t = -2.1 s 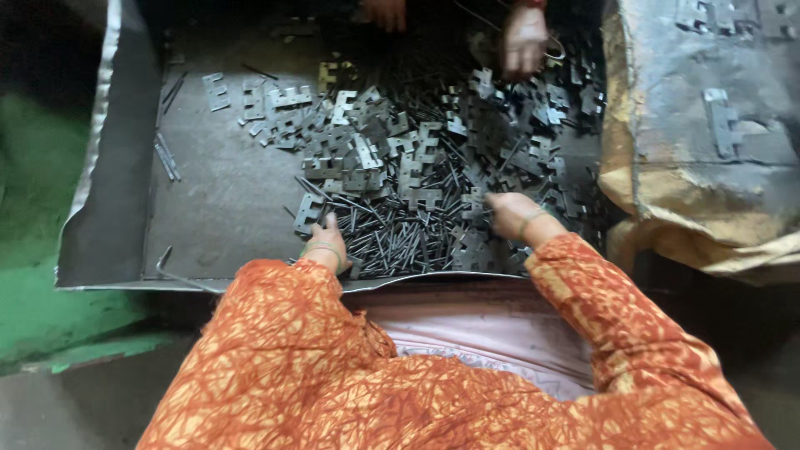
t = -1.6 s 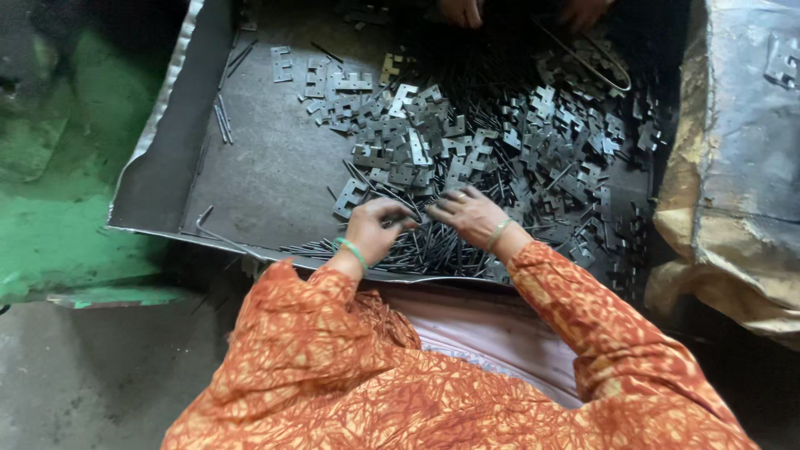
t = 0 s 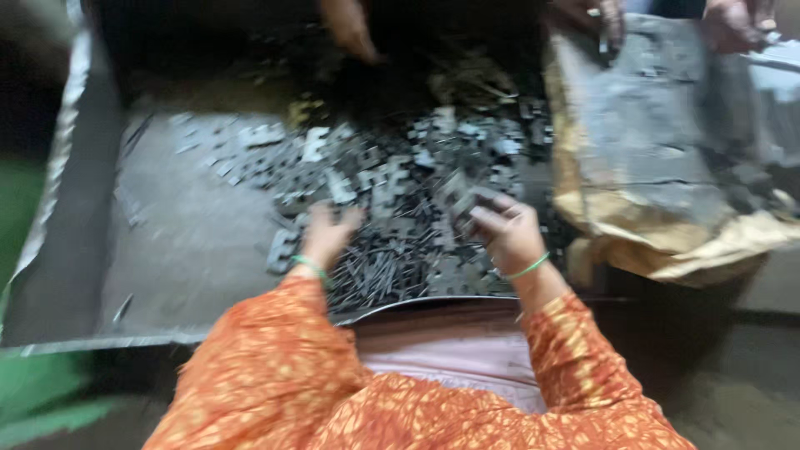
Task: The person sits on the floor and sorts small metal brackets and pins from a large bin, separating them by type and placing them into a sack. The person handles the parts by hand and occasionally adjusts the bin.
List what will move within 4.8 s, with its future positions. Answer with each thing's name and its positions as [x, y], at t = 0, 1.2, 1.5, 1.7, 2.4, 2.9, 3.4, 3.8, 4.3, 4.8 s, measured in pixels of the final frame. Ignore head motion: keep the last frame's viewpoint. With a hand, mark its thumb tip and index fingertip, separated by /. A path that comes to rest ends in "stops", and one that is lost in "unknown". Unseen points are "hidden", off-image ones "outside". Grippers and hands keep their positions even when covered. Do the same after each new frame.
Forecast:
notched metal hinge leaf: [460, 202] [659, 154] [659, 154] [659, 154] [659, 154] [659, 154] hidden hidden hidden hidden
notched metal hinge leaf: hidden [465, 221] [496, 222] [499, 217] [419, 223] [590, 151] [625, 154] [653, 156] [688, 158] hidden
notched metal hinge leaf: hidden [361, 210] [376, 234] [375, 235] [388, 223] hidden hidden hidden hidden hidden
notched metal hinge leaf: hidden hidden hidden hidden hidden hidden hidden hidden [475, 208] [449, 196]
left hand: [355, 223]/[336, 212] [368, 215]/[356, 205] [369, 245]/[363, 233] [368, 247]/[368, 234] [391, 216]/[404, 212] [348, 223]/[342, 215] [350, 203]/[350, 196] [325, 199]/[306, 172] [412, 223]/[416, 218] [386, 204]/[396, 205]
right hand: [485, 212]/[480, 191] [461, 225]/[457, 213] [513, 209]/[506, 204] [509, 198]/[507, 195] [428, 224]/[426, 198] [583, 158]/[593, 138] [594, 151]/[590, 145] [411, 225]/[403, 213] [488, 209]/[485, 200] [448, 207]/[452, 179]

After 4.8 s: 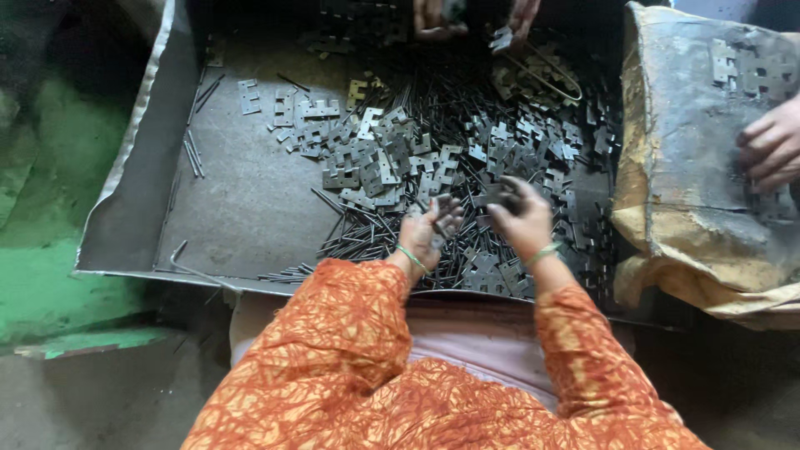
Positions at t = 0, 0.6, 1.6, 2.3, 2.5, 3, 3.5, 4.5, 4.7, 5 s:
notched metal hinge leaf: [498, 198] [740, 159] [759, 192] [759, 192] [759, 192] hidden hidden hidden hidden hidden
notched metal hinge leaf: hidden hidden hidden [519, 195] [447, 216] [606, 195] [654, 192] [765, 185] stops
notched metal hinge leaf: hidden hidden hidden hidden hidden hidden hidden [506, 209] [515, 202] [468, 235]
notched metal hinge leaf: hidden hidden hidden hidden hidden hidden [408, 211] [424, 227] [397, 205] [452, 218]
left hand: [431, 196]/[441, 199] [383, 204]/[383, 200] [393, 185]/[390, 182] [410, 186]/[414, 190] [418, 190]/[440, 194] [386, 206]/[388, 203] [424, 216]/[423, 204] [432, 232]/[429, 224] [418, 194]/[424, 199] [462, 205]/[472, 212]
right hand: [494, 209]/[503, 180] [725, 183]/[751, 150] [435, 213]/[420, 203] [522, 210]/[525, 192] [463, 229]/[461, 206] [616, 193]/[628, 171] [702, 166]/[707, 151] [512, 224]/[511, 209] [529, 212]/[524, 198] [475, 242]/[474, 217]

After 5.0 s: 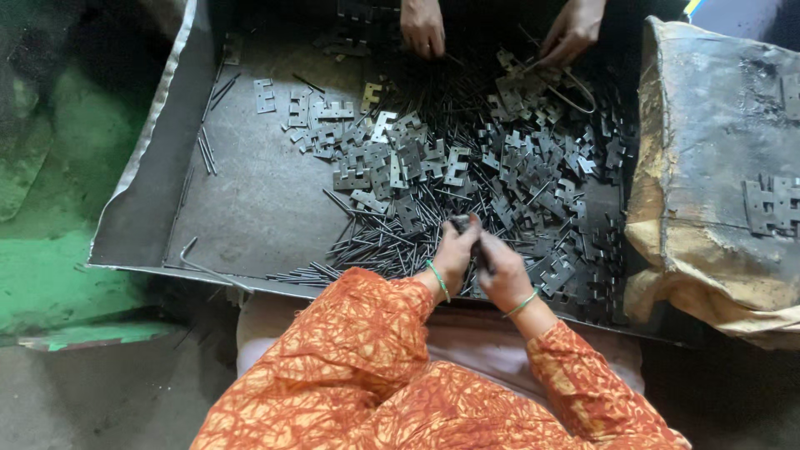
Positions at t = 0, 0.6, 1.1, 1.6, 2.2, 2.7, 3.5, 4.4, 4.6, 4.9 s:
notched metal hinge leaf: [475, 244] [735, 179] [743, 195] [743, 195] hidden hidden hidden hidden hidden hidden
notched metal hinge leaf: hidden hidden hidden [513, 217] [512, 235] [494, 215] outside [775, 205] stops
notched metal hinge leaf: hidden hidden hidden hidden hidden hidden hidden [432, 251] [399, 223] [391, 206]
left hand: [469, 212]/[479, 220] [421, 246]/[433, 230] [428, 205]/[426, 199] [425, 236]/[424, 236] [432, 207]/[439, 212] [449, 189]/[432, 183] [434, 229]/[431, 228] [425, 257]/[424, 246] [416, 224]/[408, 222] [406, 190]/[413, 192]
right hand: [481, 250]/[481, 225] [727, 192]/[737, 173] [505, 195]/[488, 171] [512, 219]/[510, 212] [503, 245]/[494, 232] [501, 232]/[500, 209] [783, 195]/[797, 173] [468, 200]/[462, 197] [516, 206]/[514, 204] [512, 218]/[509, 201]

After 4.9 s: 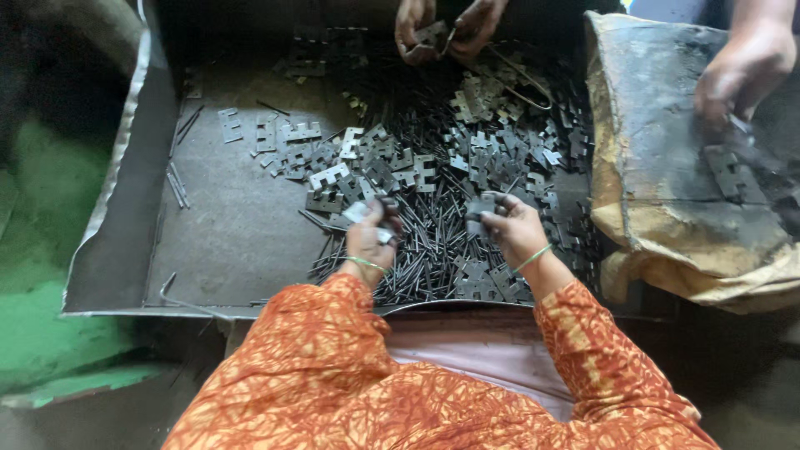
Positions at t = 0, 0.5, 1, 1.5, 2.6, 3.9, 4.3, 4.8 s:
notched metal hinge leaf: [366, 217] [426, 223] hidden hidden hidden hidden hidden hidden
notched metal hinge leaf: [480, 214] [447, 249] [527, 220] [659, 159] hidden hidden hidden hidden
notched metal hinge leaf: hidden hidden hidden hidden [536, 234] [696, 179] stops
left hand: [379, 200]/[387, 201] [434, 211]/[444, 217] [359, 227]/[354, 224] [422, 255]/[421, 249] [395, 239]/[385, 230] [369, 239]/[358, 216] [363, 250]/[354, 217] [394, 263]/[394, 255]
right hand: [484, 215]/[480, 199] [450, 249]/[444, 222] [538, 228]/[532, 211] [625, 187]/[634, 153] [546, 246]/[544, 226] [570, 233]/[560, 213] [488, 292]/[473, 279] [503, 269]/[509, 246]

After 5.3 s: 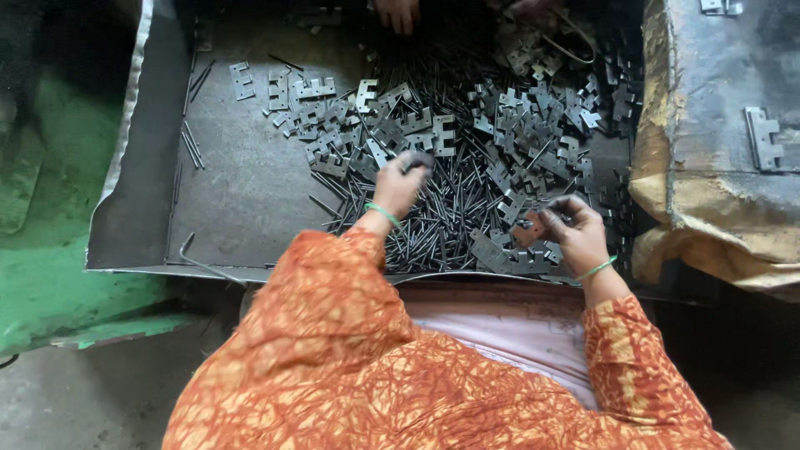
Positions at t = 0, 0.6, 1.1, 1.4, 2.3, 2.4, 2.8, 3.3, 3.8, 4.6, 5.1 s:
notched metal hinge leaf: [531, 226] [529, 196] [480, 200] [541, 197] [775, 135] [775, 135] [775, 135] hidden hidden hidden hidden
notched metal hinge leaf: hidden hidden hidden hidden [393, 191] [370, 178] [401, 191] [432, 203] hidden hidden hidden
notched metal hinge leaf: hidden hidden hidden hidden hidden hidden [533, 217] [515, 195] [771, 154] [772, 145] hidden
notched metal hinge leaf: hidden hidden hidden hidden hidden hidden hidden hidden hidden [429, 215] [444, 154]
left hand: [424, 179]/[423, 169] [426, 176]/[428, 174] [474, 168]/[478, 178] [394, 157]/[357, 143] [406, 210]/[405, 187] [387, 202]/[390, 170] [429, 234]/[424, 230] [450, 198]/[461, 195] [473, 220]/[456, 198] [424, 208]/[432, 208] [461, 174]/[458, 153]
right hand: [543, 215]/[546, 210] [534, 211]/[529, 196] [492, 215]/[491, 184] [551, 209]/[548, 188] [496, 256]/[489, 223] [500, 249]/[493, 223] [528, 227]/[534, 206] [517, 210]/[523, 197] [744, 146]/[767, 136] [552, 242]/[542, 233] [553, 244]/[550, 221]

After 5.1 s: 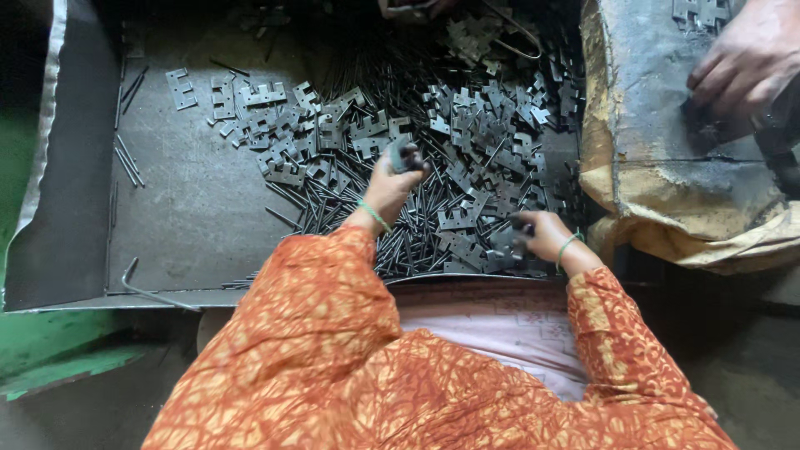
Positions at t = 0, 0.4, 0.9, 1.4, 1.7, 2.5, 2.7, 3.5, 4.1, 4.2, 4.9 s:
notched metal hinge leaf: [402, 156] [407, 171] [412, 186] [356, 201] [385, 227] [379, 235] [375, 237] [379, 239] [383, 232] [390, 222] [577, 140]
left hand: [420, 175]/[416, 154] [419, 184]/[415, 183] [409, 199]/[408, 192] [371, 201]/[377, 200] [386, 231]/[388, 219] [382, 235]/[384, 228] [379, 236]/[382, 228] [380, 240]/[385, 234] [382, 217]/[396, 202] [386, 211]/[406, 199] [381, 203]/[374, 188]
right hand: [514, 238]/[510, 215] [511, 194]/[514, 170] [470, 194]/[455, 177] [464, 191]/[450, 175] [469, 206]/[447, 183] [470, 219]/[449, 198] [467, 198]/[458, 183] [568, 154]/[556, 125] [454, 212]/[436, 171] [431, 235]/[410, 189] [595, 150]/[602, 126]

